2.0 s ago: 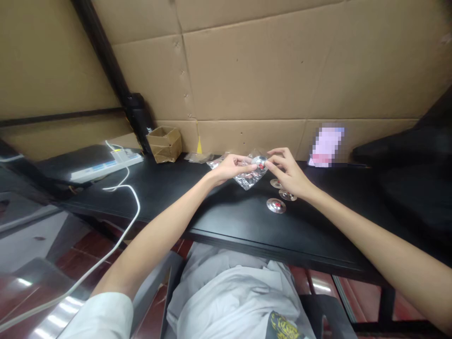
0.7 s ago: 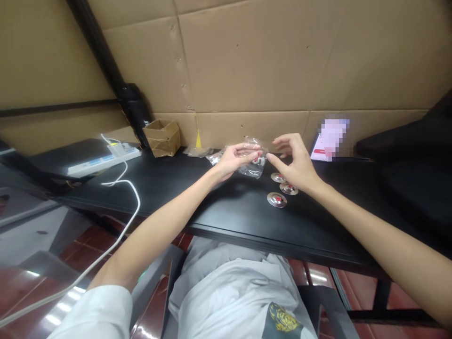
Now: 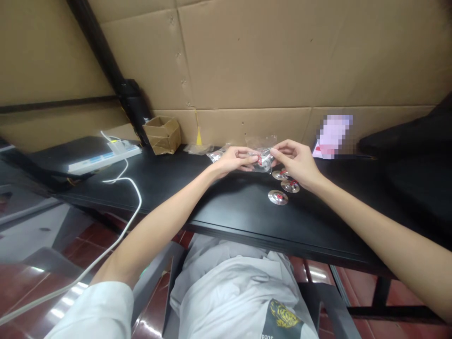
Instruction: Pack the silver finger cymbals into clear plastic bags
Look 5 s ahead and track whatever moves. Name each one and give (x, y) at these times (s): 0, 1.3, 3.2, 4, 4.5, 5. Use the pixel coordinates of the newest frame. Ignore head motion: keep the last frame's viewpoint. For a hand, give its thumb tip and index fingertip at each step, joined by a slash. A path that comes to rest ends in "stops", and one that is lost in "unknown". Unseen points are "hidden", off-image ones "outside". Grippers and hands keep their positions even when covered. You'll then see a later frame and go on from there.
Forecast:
pair of silver finger cymbals: (263, 161) (267, 161) (261, 152) hidden hidden hidden
clear plastic bag: (262, 158) (267, 161) (260, 149) stops
silver finger cymbal with red loop: (279, 175) (279, 175) (280, 175) (270, 153) (260, 163) (260, 163)
silver finger cymbal with red loop: hidden (289, 171) (289, 171) (289, 171) (286, 170) (263, 163)
left hand: (261, 158)/(261, 155) (253, 147)/(257, 153) (212, 150)/(217, 145) (270, 154)/(266, 158) (264, 158)/(260, 162) (265, 157)/(265, 163)
right hand: (267, 150)/(272, 154) (277, 148)/(272, 154) (284, 173)/(283, 172) (276, 150)/(277, 156) (283, 166)/(293, 172) (266, 164)/(272, 172)

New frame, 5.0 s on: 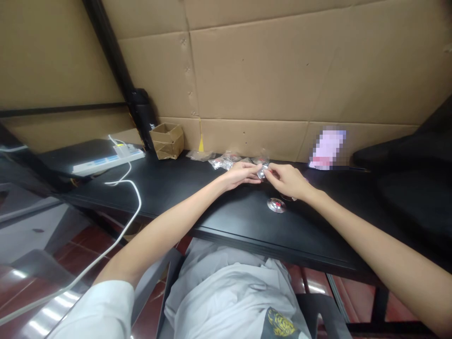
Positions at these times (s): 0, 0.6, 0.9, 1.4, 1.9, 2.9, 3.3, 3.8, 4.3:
silver finger cymbal with red loop: (260, 171) (262, 173) (264, 168) (267, 168) (267, 167) (274, 155) (269, 158) (265, 163) (266, 163)
silver finger cymbal with red loop: (263, 171) (264, 173) (265, 169) (268, 169) (267, 168) (274, 156) (270, 159) (266, 163) (267, 164)
clear plastic bag: (200, 155) (200, 155) (200, 155) (202, 155) (205, 147) (247, 173) (246, 175) (252, 178) (252, 176)
left hand: (265, 166)/(265, 171) (262, 166)/(264, 168) (258, 163)/(256, 165) (198, 155)/(198, 154) (198, 144)/(202, 141) (254, 163)/(248, 164) (256, 167)/(249, 161) (260, 164)/(256, 162) (258, 171)/(257, 157)
right hand: (265, 172)/(272, 180) (266, 166)/(273, 178) (266, 164)/(273, 177) (269, 163)/(276, 177) (270, 162)/(277, 176) (279, 152)/(281, 166) (275, 157)/(278, 171) (269, 161)/(274, 172) (272, 160)/(273, 171)

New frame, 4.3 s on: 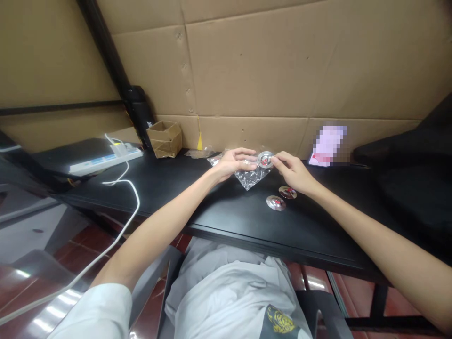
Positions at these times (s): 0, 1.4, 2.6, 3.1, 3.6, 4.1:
silver finger cymbal with red loop: (265, 160) (264, 167) (264, 161) (257, 174) (256, 175) (261, 175)
silver finger cymbal with red loop: (266, 161) (264, 168) (265, 162) (258, 175) (257, 176) (262, 176)
clear plastic bag: (251, 174) (257, 178) (258, 175) (257, 172) (255, 171) (261, 171)
left hand: (257, 168)/(256, 155) (267, 173)/(270, 161) (268, 161)/(269, 154) (265, 154)/(268, 153) (263, 152)/(264, 151) (259, 168)/(259, 167)
right hand: (271, 158)/(272, 169) (269, 167)/(267, 170) (270, 161)/(268, 161) (270, 160)/(265, 161) (260, 171)/(262, 166) (263, 169)/(267, 170)

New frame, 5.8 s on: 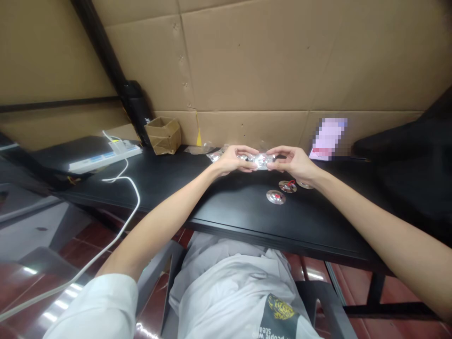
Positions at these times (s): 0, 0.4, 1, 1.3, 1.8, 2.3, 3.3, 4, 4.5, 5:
silver finger cymbal with red loop: (262, 161) (261, 161) (275, 161) (282, 160) (284, 160) (284, 160) hidden hidden hidden hidden
silver finger cymbal with red loop: (263, 162) (261, 162) (276, 162) (283, 161) (284, 161) (284, 161) hidden hidden hidden hidden
clear plastic bag: (262, 161) (261, 161) (275, 161) (282, 160) (283, 160) (283, 160) hidden hidden hidden hidden
silver finger cymbal with red loop: (287, 186) (287, 186) (287, 186) (287, 186) (287, 186) (287, 186) (264, 161) stops
silver finger cymbal with red loop: hidden hidden hidden (298, 170) (298, 170) (294, 166) (266, 161) (263, 159) stops
left hand: (258, 168)/(259, 154) (255, 168)/(258, 155) (239, 165)/(244, 156) (236, 165)/(245, 159) (231, 159)/(237, 155) (235, 155)/(238, 153) (263, 155)/(270, 160) (260, 155)/(264, 158) (264, 153)/(265, 160) (252, 145)/(251, 153)
right hand: (268, 167)/(267, 155) (268, 169)/(266, 155) (279, 165)/(281, 153) (295, 159)/(294, 146) (291, 168)/(305, 172) (294, 163)/(297, 170) (271, 154)/(278, 161) (268, 156)/(274, 165) (266, 157)/(272, 169) (266, 157)/(271, 168)

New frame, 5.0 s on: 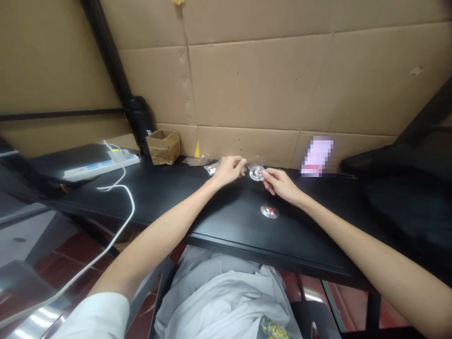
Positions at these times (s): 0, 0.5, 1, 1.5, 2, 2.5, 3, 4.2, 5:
silver finger cymbal with red loop: (257, 173) (258, 176) (259, 174) (273, 167) (259, 170) (260, 169) (258, 172) stops
silver finger cymbal with red loop: (258, 172) (259, 175) (260, 173) (274, 167) (260, 169) (261, 168) (259, 171) stops
clear plastic bag: (197, 161) (202, 160) (197, 150) (249, 186) (243, 191) (245, 186) (247, 186) (253, 183) (252, 178)
left hand: (247, 160)/(246, 167) (204, 163)/(202, 160) (195, 153)/(196, 147) (255, 185)/(248, 188) (252, 186)/(248, 183) (255, 175)/(252, 175) (257, 181)/(256, 172) (263, 171)/(264, 170) (259, 164)/(260, 164)
right hand: (260, 171)/(265, 182) (260, 172)/(265, 184) (262, 171)/(266, 183) (274, 161)/(275, 174) (263, 169)/(266, 180) (265, 169)/(270, 181) (263, 172)/(268, 182) (264, 166)/(260, 167) (261, 167)/(266, 172)

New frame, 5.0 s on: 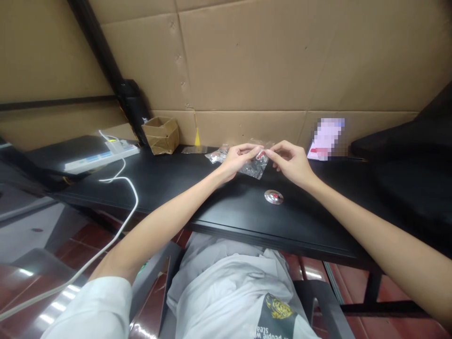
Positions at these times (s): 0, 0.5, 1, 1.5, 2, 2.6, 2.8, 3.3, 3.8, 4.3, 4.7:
silver finger cymbal with red loop: (259, 155) (255, 164) (263, 163) (262, 160) (261, 159) (263, 157) (262, 158) (266, 164) stops
silver finger cymbal with red loop: (260, 154) (256, 163) (264, 162) (263, 159) (262, 159) (263, 157) (262, 158) (267, 164) stops
clear plastic bag: (255, 164) (256, 160) (263, 159) (262, 160) (262, 159) (263, 157) (262, 158) (266, 164) stops
silver finger cymbal with red loop: (273, 197) (273, 197) (273, 197) (273, 197) (273, 197) (273, 197) (273, 197) (273, 197) (275, 197) (269, 189) (258, 163)
silver finger cymbal with red loop: hidden (303, 183) (303, 183) (303, 183) (303, 183) (303, 183) (303, 183) (303, 183) (303, 183) (302, 186) (285, 176)
left hand: (263, 148)/(263, 149) (262, 145)/(264, 144) (260, 151)/(261, 148) (256, 153)/(257, 148) (253, 144)/(254, 150) (257, 162)/(256, 149) (255, 163)/(257, 150) (212, 152)/(215, 144) (277, 204)/(286, 195) (276, 188)/(273, 189) (262, 159)/(259, 166)
right hand: (264, 152)/(270, 156) (269, 148)/(274, 153) (265, 155)/(268, 156) (270, 154)/(269, 149) (274, 148)/(270, 151) (267, 163)/(267, 150) (267, 164)/(268, 151) (278, 161)/(282, 157) (291, 181)/(315, 188) (292, 187)/(313, 191) (281, 179)/(296, 183)

